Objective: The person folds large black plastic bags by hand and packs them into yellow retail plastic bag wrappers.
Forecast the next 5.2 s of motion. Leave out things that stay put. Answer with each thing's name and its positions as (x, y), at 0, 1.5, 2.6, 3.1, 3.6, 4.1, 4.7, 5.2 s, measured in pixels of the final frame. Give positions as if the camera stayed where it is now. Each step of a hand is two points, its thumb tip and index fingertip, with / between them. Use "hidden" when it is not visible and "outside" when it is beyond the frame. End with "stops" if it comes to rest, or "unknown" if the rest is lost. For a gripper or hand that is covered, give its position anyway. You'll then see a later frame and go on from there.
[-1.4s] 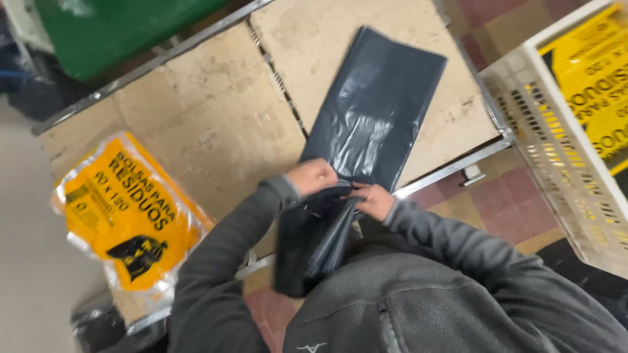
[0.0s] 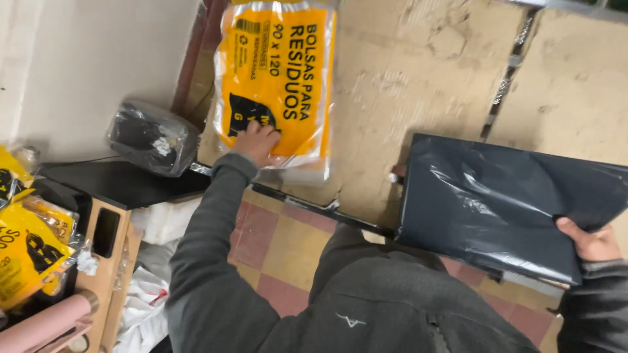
folded black plastic bags: (510, 208) (592, 227) (442, 189) (444, 199) (484, 258) hidden hidden hidden
yellow printed plastic wrapper: (275, 83) (468, 66) (441, 62) (470, 88) (516, 200) outside outside outside
left hand: (282, 158)/(279, 141) (456, 139)/(455, 136) (379, 134)/(381, 121) (381, 166)/(403, 143) (396, 234)/(423, 223) unknown
right hand: (560, 219)/(569, 209) outside (519, 239)/(511, 231) (512, 168)/(513, 168) (562, 291)/(572, 289) outside outside (549, 195)/(554, 195)

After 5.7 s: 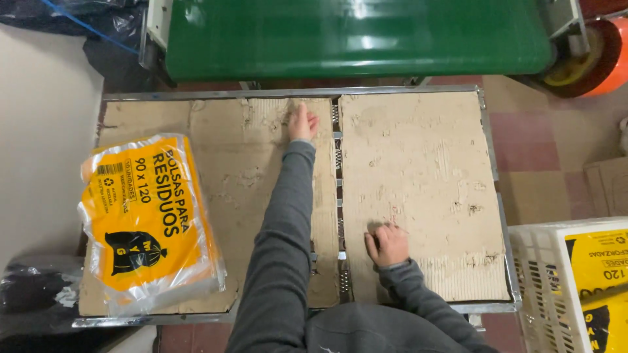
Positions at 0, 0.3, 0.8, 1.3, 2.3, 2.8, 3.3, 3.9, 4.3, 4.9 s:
folded black plastic bags: hidden (316, 9) (333, 81) (329, 234) (360, 194) (351, 165) (353, 166) (360, 206) (354, 213) (359, 224)
left hand: (301, 103)/(307, 110) (292, 88)/(308, 90) (280, 141)/(291, 137) (181, 302)/(191, 293) (240, 254)/(223, 254) (282, 162)/(266, 145) (300, 131)/(298, 122) (226, 152)/(234, 152) (266, 149)/(265, 142) (236, 202)/(240, 196)
right hand: (367, 233)/(376, 235) (370, 233)/(378, 235) (434, 194)/(450, 181) (493, 289)/(492, 288) (473, 256)/(484, 251) (427, 147)/(427, 129) (444, 85)/(452, 71) (479, 180)/(473, 174) (435, 141)/(432, 132) (484, 213)/(487, 208)

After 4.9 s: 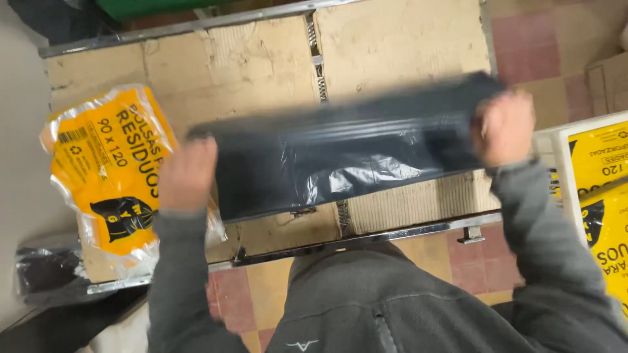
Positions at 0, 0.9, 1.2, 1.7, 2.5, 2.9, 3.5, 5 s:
folded black plastic bags: (343, 152) (353, 157) (364, 164) (412, 154) (447, 179) (380, 179) (293, 226) (314, 153)
yellow printed plastic wrapper: (110, 175) (110, 175) (110, 175) (110, 175) (110, 175) (121, 183) (95, 163) (189, 125)
left hand: (208, 149)/(210, 141) (273, 222)/(266, 191) (312, 234)/(305, 225) (346, 152)/(339, 150) (424, 184)/(426, 162) (137, 248)/(135, 235) (124, 208)/(122, 205) (231, 190)/(222, 187)
right hand: (477, 122)/(480, 115) (401, 154)/(421, 122) (330, 228)/(325, 201) (401, 207)/(393, 199) (478, 156)/(494, 120) (415, 173)/(418, 156) (327, 210)/(325, 201) (361, 161)/(363, 150)

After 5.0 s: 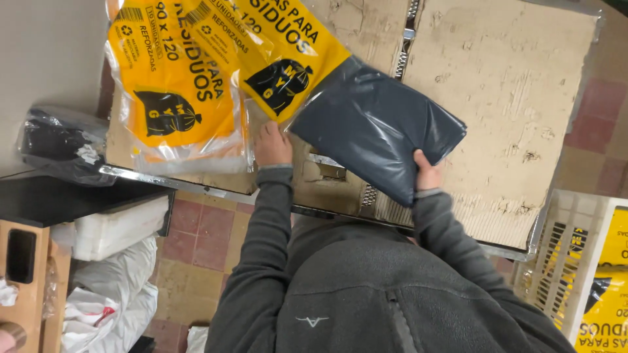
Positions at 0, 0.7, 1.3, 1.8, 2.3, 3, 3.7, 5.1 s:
folded black plastic bags: (373, 127) (338, 112) (379, 179) (454, 250) hidden hidden hidden hidden
yellow printed plastic wrapper: (270, 49) (258, 21) (364, 82) (460, 182) outside outside stops
folded black plastic bags: hidden hidden hidden hidden hidden hidden outside (381, 147)
left hand: (282, 130)/(276, 124) (274, 116)/(270, 105) (321, 171)/(336, 151) (382, 230)/(402, 230) (298, 141)/(291, 157) (376, 73)/(378, 74) outside (383, 144)/(376, 133)
right hand: (418, 152)/(421, 143) (362, 40)/(367, 40) (426, 146)/(427, 140) (504, 261)/(518, 260) outside (572, 207)/(569, 214) (427, 189)/(421, 189) (488, 242)/(511, 221)

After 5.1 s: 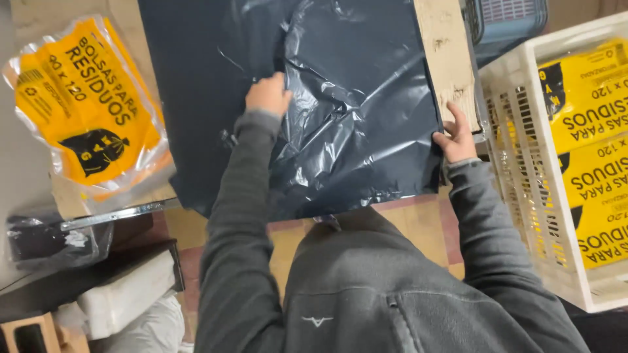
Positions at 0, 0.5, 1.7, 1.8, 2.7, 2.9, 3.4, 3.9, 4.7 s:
folded black plastic bags: (304, 103) (303, 126) (320, 125) (312, 43) (316, 41) (309, 41) (302, 52) (318, 87) (314, 91)
left hand: (291, 92)/(281, 85) (338, 216)/(327, 191) (90, 213)/(116, 183) (79, 61)/(105, 60) (217, 129)/(198, 123) (308, 32)/outside outside (167, 41)/(166, 45) (216, 160)/(219, 148)
right hand: (434, 141)/(444, 112) (452, 113)/(425, 119) (571, 62)/(551, 69) outside (445, 77)/(461, 76) outside outside (442, 6)/(431, 0) (432, 108)/(431, 101)

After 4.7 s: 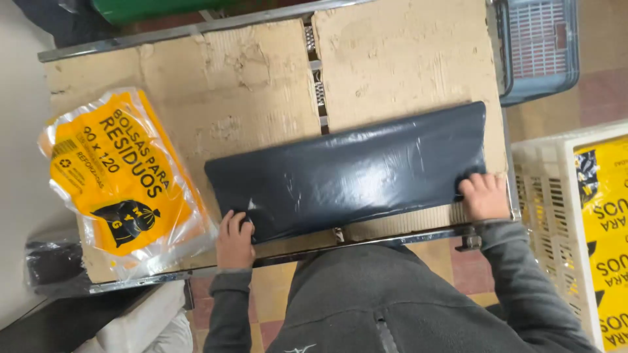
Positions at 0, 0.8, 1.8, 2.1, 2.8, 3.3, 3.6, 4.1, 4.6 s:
folded black plastic bags: (348, 175) (357, 181) (425, 174) (455, 192) (357, 204) (311, 222) (358, 214) (339, 183) (303, 197)
yellow printed plastic wrapper: (126, 181) (126, 181) (126, 181) (126, 181) (127, 186) (123, 148) (198, 112) (201, 121) (208, 104)
left hand: (244, 237)/(248, 226) (281, 246)/(275, 221) (378, 154)/(360, 142) (458, 188)/(456, 172) (151, 235)/(145, 229) (179, 179)/(178, 174) (254, 157)/(248, 149) (241, 167)/(233, 157) (219, 186)/(213, 179)
right hand: (468, 192)/(467, 188) (392, 193)/(408, 166) (428, 238)/(431, 236) (485, 174)/(483, 132) (391, 202)/(392, 189) (352, 211)/(350, 200) (400, 212)/(397, 198) (382, 174)/(378, 167) (352, 223)/(353, 225)

